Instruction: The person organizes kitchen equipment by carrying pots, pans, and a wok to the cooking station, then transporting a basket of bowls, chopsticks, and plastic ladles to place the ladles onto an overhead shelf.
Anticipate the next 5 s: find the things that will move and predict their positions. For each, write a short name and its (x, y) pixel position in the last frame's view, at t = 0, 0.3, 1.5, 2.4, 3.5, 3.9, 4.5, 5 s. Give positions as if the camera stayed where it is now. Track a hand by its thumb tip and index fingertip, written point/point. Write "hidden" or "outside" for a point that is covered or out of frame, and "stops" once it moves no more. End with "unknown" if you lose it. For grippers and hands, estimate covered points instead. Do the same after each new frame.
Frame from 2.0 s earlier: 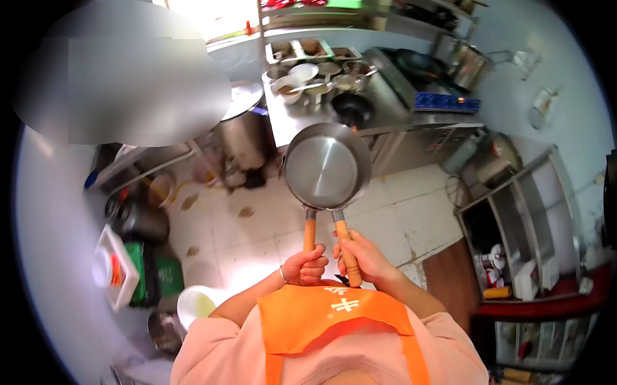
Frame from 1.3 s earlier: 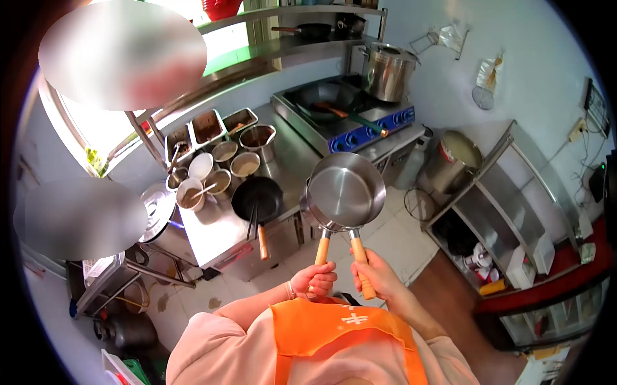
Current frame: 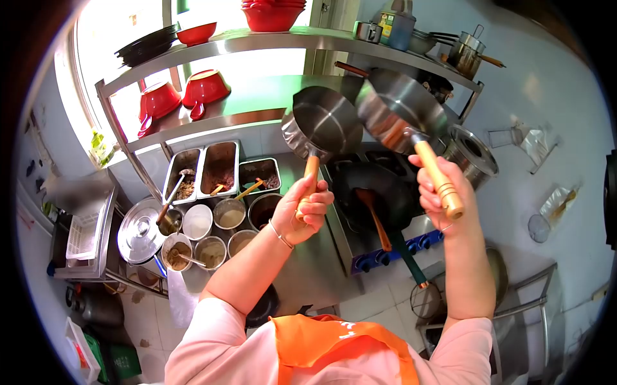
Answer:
steel saucepan with wooden handle: (321, 123) (315, 96) (364, 119) (412, 166) (464, 207) (459, 218) (431, 208) (375, 187)
steel saucepan with wooden handle: (399, 109) (398, 103) (363, 148) (401, 187) (455, 226) (452, 235) (429, 226) (376, 205)
black wok with green handle: (376, 197) (376, 197) (376, 197) (376, 197) (376, 197) (380, 199) (361, 208) (294, 209)
wooden spatula: (373, 214) (373, 214) (373, 214) (373, 214) (373, 214) (374, 215) (350, 226) (280, 230)
left hand: (308, 171)/(319, 182) (317, 125)/(329, 132) (371, 162)/(389, 172) (408, 198)/(419, 207) (415, 266)/(411, 271) (421, 258)/(416, 260) (394, 287)/(387, 286) (337, 313)/(329, 309)
right hand: (440, 155)/(414, 158) (428, 125)/(416, 131) (398, 181)/(389, 177) (423, 222)/(412, 215) (494, 264)/(485, 258) (489, 271)/(481, 266) (468, 259)/(460, 255) (416, 238)/(407, 236)

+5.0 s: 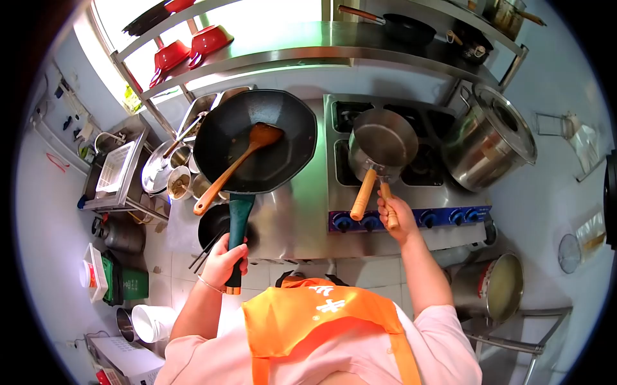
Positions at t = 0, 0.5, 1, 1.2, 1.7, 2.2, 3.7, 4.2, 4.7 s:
black wok with green handle: (255, 141) (237, 145) (242, 136) (245, 136) (217, 176) (139, 297) (71, 256) (70, 213) (74, 194)
wooden spatula: (241, 161) (226, 165) (231, 155) (233, 155) (210, 198) (150, 307) (82, 265) (79, 220) (88, 204)
left hand: (245, 244)/(244, 239) (223, 232)/(223, 229) (221, 220)/(223, 216) (221, 222)/(222, 218) (216, 290)/(217, 283) (187, 384)/(186, 377) (79, 285)/(80, 284) (73, 236)/(73, 237) (75, 218)/(76, 219)
right hand: (389, 197)/(382, 191) (377, 184)/(369, 181) (377, 184)/(367, 186) (392, 194)/(383, 197) (369, 269)/(367, 271) (274, 318)/(275, 320) (92, 256)/(93, 255) (86, 225)/(88, 225) (73, 208)/(71, 207)

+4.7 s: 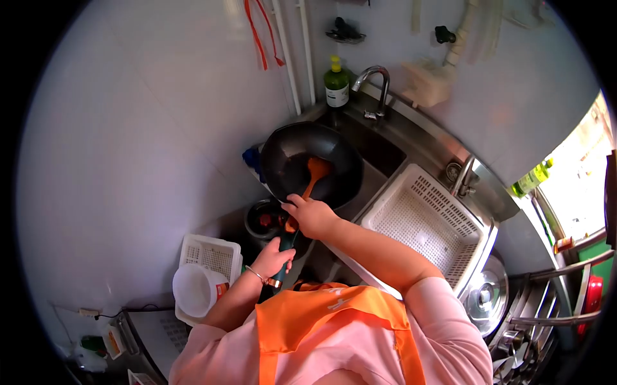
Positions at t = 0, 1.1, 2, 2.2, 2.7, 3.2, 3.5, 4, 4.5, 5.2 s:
black wok with green handle: (311, 165) (305, 126) (311, 137) (311, 139) (305, 148) hidden hidden hidden hidden hidden
wooden spatula: (308, 188) (354, 178) (338, 186) (338, 190) (343, 199) (343, 199) hidden hidden hidden hidden
left hand: (294, 248)/(290, 245) (270, 181)/(267, 173) (281, 177)/(276, 170) (278, 178)/(274, 172) (263, 214)/(257, 200) (275, 357)/(275, 354) outside outside outside unknown
right hand: (300, 216)/(288, 201) (355, 173)/(354, 165) (338, 199)/(334, 188) (340, 202)/(339, 195) (342, 236)/(338, 230) (301, 323)/(297, 322) outside outside outside outside

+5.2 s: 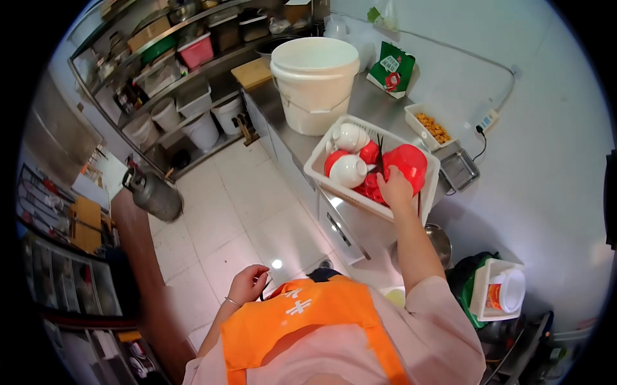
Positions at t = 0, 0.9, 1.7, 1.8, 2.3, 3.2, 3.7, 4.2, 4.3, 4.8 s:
pair of long black chopsticks: (379, 154) (342, 141) (322, 146) (320, 146) (311, 146) (314, 148) (359, 170) (357, 167) (356, 166) (350, 161)
stack of red handled bowls: (405, 167) (405, 167) (405, 159) (403, 159) (400, 156) (399, 150) stops
left hand: (266, 273)/(267, 268) (339, 128)/(346, 135) (320, 131)/(323, 139) unknown
right hand: (379, 173)/(389, 168) (335, 144)/(341, 129) (385, 172)/(396, 180) (383, 175)/(393, 178) (386, 163)/(386, 169) (393, 155)/(385, 157) (396, 157)/(391, 160) (401, 162)/(392, 163) (401, 159)/(391, 161) (390, 164)/(389, 165)

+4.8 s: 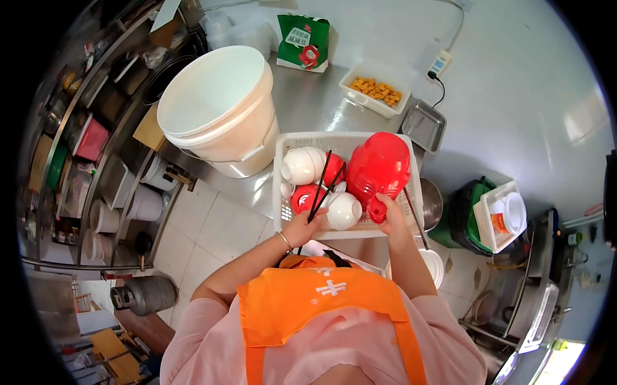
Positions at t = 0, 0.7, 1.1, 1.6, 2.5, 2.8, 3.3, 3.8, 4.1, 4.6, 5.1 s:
pair of long black chopsticks: (321, 193) (296, 174) (353, 182) (452, 341) outside outside outside outside outside outside outside
stack of red handled bowls: (379, 167) (403, 147) (485, 229) outside outside hidden hidden hidden hidden hidden hidden
left hand: (320, 215)/(325, 211) (312, 188)/(321, 191) (360, 205)/(363, 212) (440, 352)/(436, 354) outside outside outside outside outside outside outside
right hand: (379, 193)/(375, 189) (404, 194)/(400, 180) (448, 280)/(449, 259) outside outside unknown

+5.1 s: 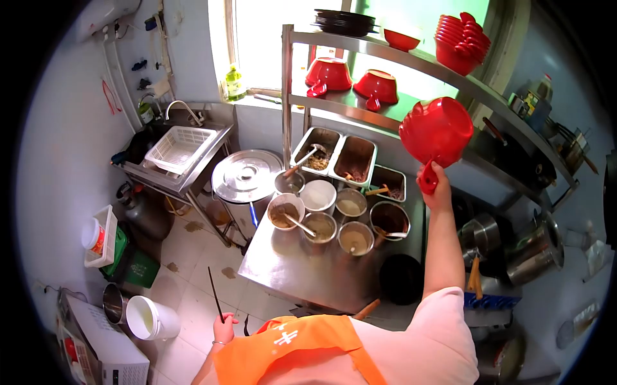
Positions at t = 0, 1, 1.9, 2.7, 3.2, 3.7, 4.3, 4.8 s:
pair of long black chopsticks: (217, 300) (224, 283) (229, 280) (221, 303) (216, 309) (185, 356) outside hidden
stack of red handled bowls: (436, 132) (430, 97) (436, 109) (436, 109) (436, 109) (436, 109) hidden hidden
red handled bowl: (377, 87) (377, 87) (379, 84) (337, 61) (324, 66) (277, 101) hidden hidden
left hand: (230, 314)/(231, 313) (236, 300)/(237, 300) (239, 297)/(240, 297) (231, 318)/(233, 319) (226, 323)/(228, 324) (197, 372)/(200, 373) outside unknown
right hand: (435, 161)/(428, 160) (431, 99)/(428, 106) (368, 93)/(386, 91) (327, 73)/(344, 68) (316, 73)/(323, 79) (212, 324)/(213, 320) outside unknown

